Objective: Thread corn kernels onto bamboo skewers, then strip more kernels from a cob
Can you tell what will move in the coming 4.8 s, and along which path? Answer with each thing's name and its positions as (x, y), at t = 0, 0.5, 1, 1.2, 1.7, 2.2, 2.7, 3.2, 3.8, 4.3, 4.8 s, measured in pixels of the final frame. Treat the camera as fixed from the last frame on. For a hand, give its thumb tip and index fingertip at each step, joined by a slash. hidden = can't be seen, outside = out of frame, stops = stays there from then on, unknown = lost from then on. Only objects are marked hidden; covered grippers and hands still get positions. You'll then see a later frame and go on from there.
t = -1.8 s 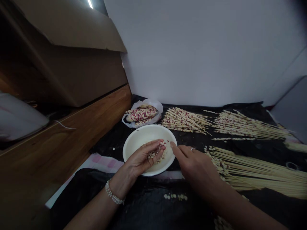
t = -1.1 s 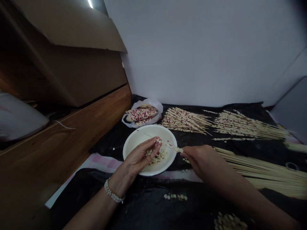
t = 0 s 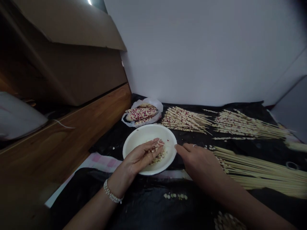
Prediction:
left hand: (155, 147)/(157, 138) (158, 147)/(161, 138) (161, 146)/(162, 139) (162, 147)/(163, 139) (159, 144)/(161, 138) (160, 146)/(161, 139) (159, 144)/(161, 139) (159, 143)/(161, 139) (159, 143)/(161, 140) (163, 146)/(163, 142) (156, 158)/(163, 139)
right hand: (191, 156)/(179, 154) (189, 155)/(181, 156) (188, 156)/(176, 150) (189, 156)/(176, 150) (189, 156)/(177, 150) (190, 156)/(177, 149) (191, 157)/(176, 147) (190, 157)/(175, 147) (188, 158)/(175, 147) (184, 160)/(173, 148) (188, 156)/(176, 147)

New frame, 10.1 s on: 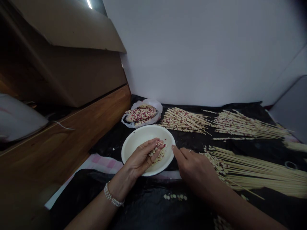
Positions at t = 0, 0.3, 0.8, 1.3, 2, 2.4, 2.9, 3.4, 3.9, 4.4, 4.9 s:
left hand: (158, 144)/(158, 140) (157, 143)/(157, 139) (158, 143)/(159, 139) (158, 143)/(159, 139) (163, 146)/(164, 144) (158, 154)/(163, 139) (156, 142)/(163, 141) (158, 144)/(162, 140) (159, 144)/(162, 139) (158, 144)/(159, 140) (158, 144)/(158, 140)

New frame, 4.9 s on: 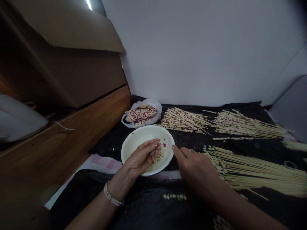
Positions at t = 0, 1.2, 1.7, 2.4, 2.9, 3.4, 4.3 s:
bamboo skewer with corn kernels: (170, 146) (170, 145) (169, 146) (172, 146) (172, 145) (172, 145) (176, 142)
handful of corn kernels: (154, 152) (154, 152) (154, 153) (159, 152) (147, 143) (148, 144) (150, 147)
left hand: (157, 144)/(158, 140) (158, 143)/(158, 140) (158, 144)/(157, 140) (159, 143)/(164, 140) (148, 139)/(151, 132) (166, 158)/(171, 152) (153, 137)/(156, 140)
right hand: (183, 157)/(173, 148) (189, 157)/(174, 148) (184, 158)/(172, 147) (184, 156)/(174, 148) (185, 155)/(176, 146) (183, 154)/(176, 150) (187, 151)/(179, 145)

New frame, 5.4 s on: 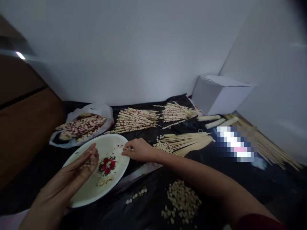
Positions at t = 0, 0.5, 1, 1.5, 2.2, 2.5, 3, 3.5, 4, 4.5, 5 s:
bamboo skewer with corn kernels: (123, 148) (132, 140) (143, 137) (123, 143) (121, 146) (121, 148) stops
white enamel bowl with red flower: (96, 169) (100, 168) (119, 165) stops
handful of corn kernels: hidden hidden (116, 153) (106, 157) (103, 159) (103, 160) (104, 162) stops
right hand: (123, 154)/(125, 154) (131, 146)/(129, 147) (144, 145)/(143, 142) (130, 145)/(127, 149) (130, 149)/(125, 149) (130, 151)/(123, 150) (132, 150)/(125, 149) (131, 151)/(125, 150) (130, 151)/(125, 151) (132, 152)/(124, 151) (132, 154)/(123, 153)

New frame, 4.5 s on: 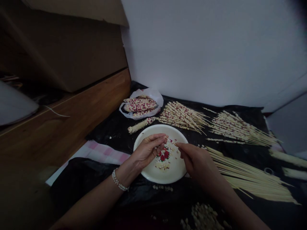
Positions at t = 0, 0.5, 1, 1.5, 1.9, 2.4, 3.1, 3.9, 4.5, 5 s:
bamboo skewer with corn kernels: (173, 143) (174, 144) (177, 139) (178, 139) (177, 140) (176, 141) (175, 143) (176, 142) (175, 143) (174, 145)
handful of corn kernels: (158, 147) (159, 148) (162, 144) (162, 143) (164, 144) (160, 147) (161, 145) (162, 145) (158, 147) (159, 146)
left hand: (165, 139)/(165, 136) (166, 140)/(167, 139) (161, 152)/(169, 134) (161, 134)/(169, 135) (165, 141)/(169, 134) (164, 138)/(167, 136) (166, 140)/(168, 135) (165, 142)/(167, 137) (163, 138)/(164, 136) (163, 138)/(165, 135)
right hand: (183, 152)/(174, 145) (183, 153)/(174, 147) (188, 149)/(179, 143) (188, 149)/(180, 142) (186, 149)/(179, 143) (187, 150)/(179, 143) (185, 152)/(176, 146) (186, 151)/(178, 145) (184, 152)/(176, 148) (183, 153)/(175, 149)

